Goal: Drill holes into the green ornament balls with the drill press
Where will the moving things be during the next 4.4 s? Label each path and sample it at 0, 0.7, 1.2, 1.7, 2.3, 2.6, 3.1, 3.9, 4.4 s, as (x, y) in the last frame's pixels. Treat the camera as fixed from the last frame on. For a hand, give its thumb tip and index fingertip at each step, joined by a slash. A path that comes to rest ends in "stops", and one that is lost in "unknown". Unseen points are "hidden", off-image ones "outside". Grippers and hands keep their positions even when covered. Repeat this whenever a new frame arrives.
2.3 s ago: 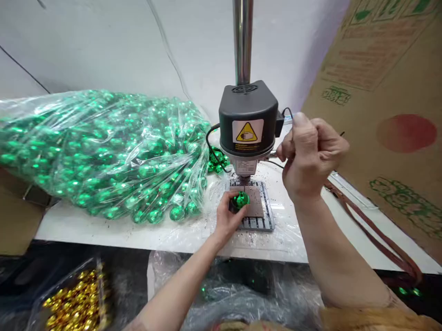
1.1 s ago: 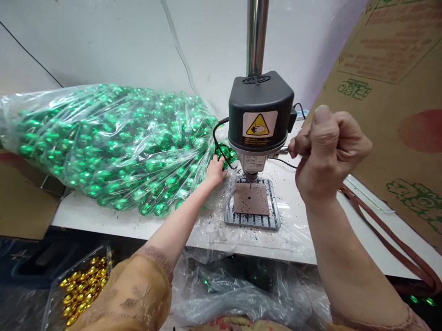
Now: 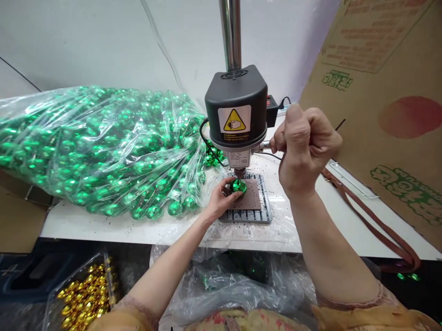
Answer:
drill press feed lever: (278, 143) (277, 144) (276, 151) (274, 156) (274, 158) (276, 150) (274, 147) (274, 144) (279, 146)
shiny green ornament ball: (238, 188) (241, 190) (242, 189) (242, 190) (243, 190) (241, 190) (237, 275) hidden hidden
shiny green ornament ball: hidden hidden hidden hidden hidden hidden hidden (211, 161) (230, 188)
left hand: (243, 190)/(236, 179) (248, 195)/(240, 183) (248, 196)/(240, 183) (249, 196)/(240, 183) (248, 196)/(240, 183) (247, 195)/(240, 183) (245, 294)/(247, 268) (215, 168)/(212, 155) (234, 190)/(230, 182)
right hand: (291, 107)/(294, 145) (290, 108)/(293, 144) (287, 141)/(291, 171) (280, 158)/(294, 183) (278, 170)/(288, 191) (288, 133)/(292, 168) (292, 111)/(298, 149) (290, 117)/(295, 152) (289, 120)/(292, 154)

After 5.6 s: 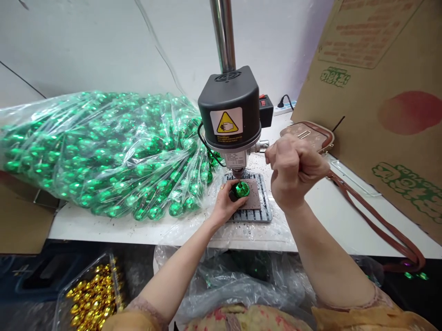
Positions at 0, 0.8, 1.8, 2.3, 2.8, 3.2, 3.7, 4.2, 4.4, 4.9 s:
shiny green ornament ball: (242, 190) (242, 190) (241, 275) hidden hidden hidden hidden hidden hidden hidden
shiny green ornament ball: hidden hidden hidden hidden (210, 176) (213, 180) (216, 183) (233, 185) (236, 186) (240, 189)
left hand: (247, 197)/(241, 182) (247, 197)/(240, 182) (245, 298)/(254, 281) (207, 180)/(211, 174) (211, 184)/(213, 170) (213, 186)/(215, 178) (207, 175)/(211, 172) (236, 188)/(230, 176) (240, 191)/(234, 177) (246, 195)/(238, 181)
right hand: (278, 145)/(285, 174) (275, 164)/(285, 186) (281, 104)/(289, 146) (282, 108)/(290, 146) (281, 107)/(287, 144) (281, 111)/(285, 144) (280, 112)/(285, 147) (283, 117)/(286, 150) stops

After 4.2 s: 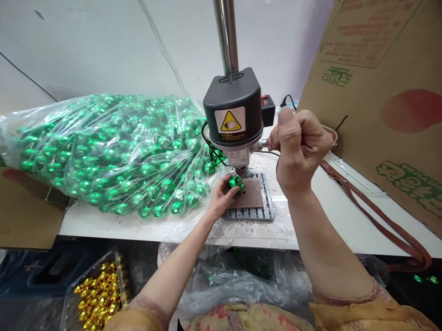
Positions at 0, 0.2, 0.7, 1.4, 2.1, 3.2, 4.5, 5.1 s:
drill press feed lever: (274, 143) (273, 142) (274, 143) (272, 146) (271, 153) (271, 145) stops
shiny green ornament ball: (236, 183) (239, 184) (243, 188) (245, 188) (245, 188) (240, 203) hidden hidden
shiny green ornament ball: hidden hidden hidden hidden hidden hidden (211, 162) (237, 185)
left hand: (238, 186)/(233, 175) (243, 189)/(236, 175) (249, 193)/(241, 180) (249, 193)/(243, 181) (251, 194)/(243, 182) (244, 207)/(237, 197) (216, 162)/(212, 156) (238, 185)/(228, 182)
right hand: (284, 114)/(287, 147) (284, 113)/(286, 147) (282, 114)/(288, 148) (283, 125)/(287, 160) (280, 151)/(291, 178) (283, 109)/(293, 147) (282, 119)/(286, 154) (282, 120)/(287, 154)

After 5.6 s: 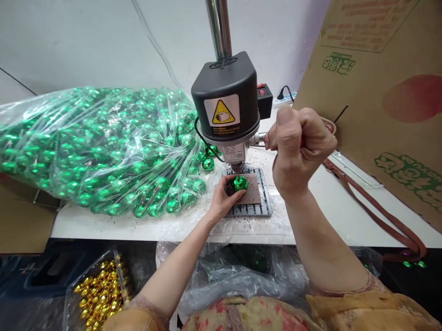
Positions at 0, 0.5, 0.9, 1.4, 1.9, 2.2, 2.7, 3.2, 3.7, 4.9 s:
drill press feed lever: (271, 140) (269, 143) (268, 147) (268, 149) (268, 151) (268, 138) (268, 138) (267, 138) (270, 139) (272, 139)
shiny green ornament ball: (240, 184) (241, 185) (242, 185) (241, 185) (241, 185) (240, 185) (235, 264) hidden hidden hidden
shiny green ornament ball: (208, 165) (208, 165) (208, 165) (208, 165) (208, 165) (208, 165) (208, 165) (216, 172) (225, 180) (226, 185)
left hand: (246, 189)/(237, 177) (247, 190)/(238, 178) (247, 191)/(238, 178) (247, 191)/(238, 178) (247, 191)/(238, 178) (246, 190)/(236, 178) (237, 279)/(248, 269) (209, 169)/(214, 161) (224, 175)/(221, 171) (226, 184)/(224, 176)
right hand: (282, 111)/(288, 148) (279, 128)/(286, 162) (280, 140)/(291, 170) (277, 152)/(288, 178) (273, 161)/(286, 183) (277, 102)/(285, 145) (283, 101)/(288, 142) (283, 103)/(288, 147) (283, 105)/(285, 147) (281, 112)/(280, 153)

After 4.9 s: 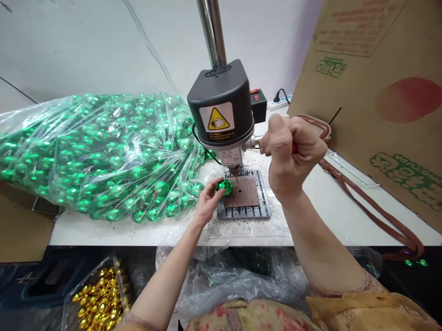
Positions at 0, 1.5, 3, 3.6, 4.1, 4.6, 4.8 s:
shiny green ornament ball: (225, 188) (239, 187) (231, 196) hidden hidden hidden hidden
shiny green ornament ball: hidden hidden hidden hidden hidden (203, 171) (207, 189)
left hand: (225, 187)/(223, 179) (246, 193)/(238, 180) (240, 198)/(232, 188) (212, 208)/(220, 201) (227, 157)/(224, 152) (201, 164)/(205, 164) (209, 183)/(209, 178)
right hand: (273, 118)/(275, 156) (273, 141)/(280, 170) (271, 104)/(283, 141) (274, 110)/(282, 145) (272, 113)/(281, 148) stops

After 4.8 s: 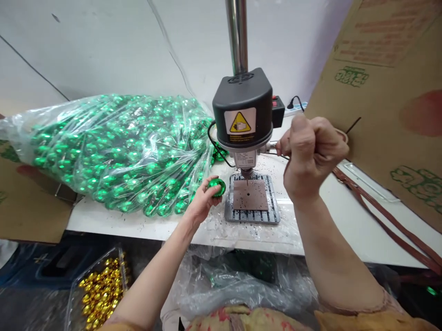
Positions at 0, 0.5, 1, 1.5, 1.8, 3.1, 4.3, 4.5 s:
drill press feed lever: (283, 147) (291, 146) (292, 145) (290, 145) (286, 149) (280, 156) (282, 147) (281, 147)
shiny green ornament ball: (217, 188) (237, 189) (244, 186) (248, 189) (249, 189) (249, 190) hidden hidden
left hand: (220, 182)/(219, 177) (239, 185)/(236, 177) (250, 190)/(242, 175) (254, 195)/(247, 179) (254, 195)/(247, 179) (255, 196)/(247, 181) (217, 179)/(225, 173) (218, 171)/(223, 164)
right hand: (297, 117)/(298, 152) (298, 119)/(295, 152) (299, 118)/(296, 153) (297, 119)/(296, 155) (294, 132)/(297, 166) (286, 167)/(297, 188) (297, 116)/(302, 149) (297, 116)/(299, 151)

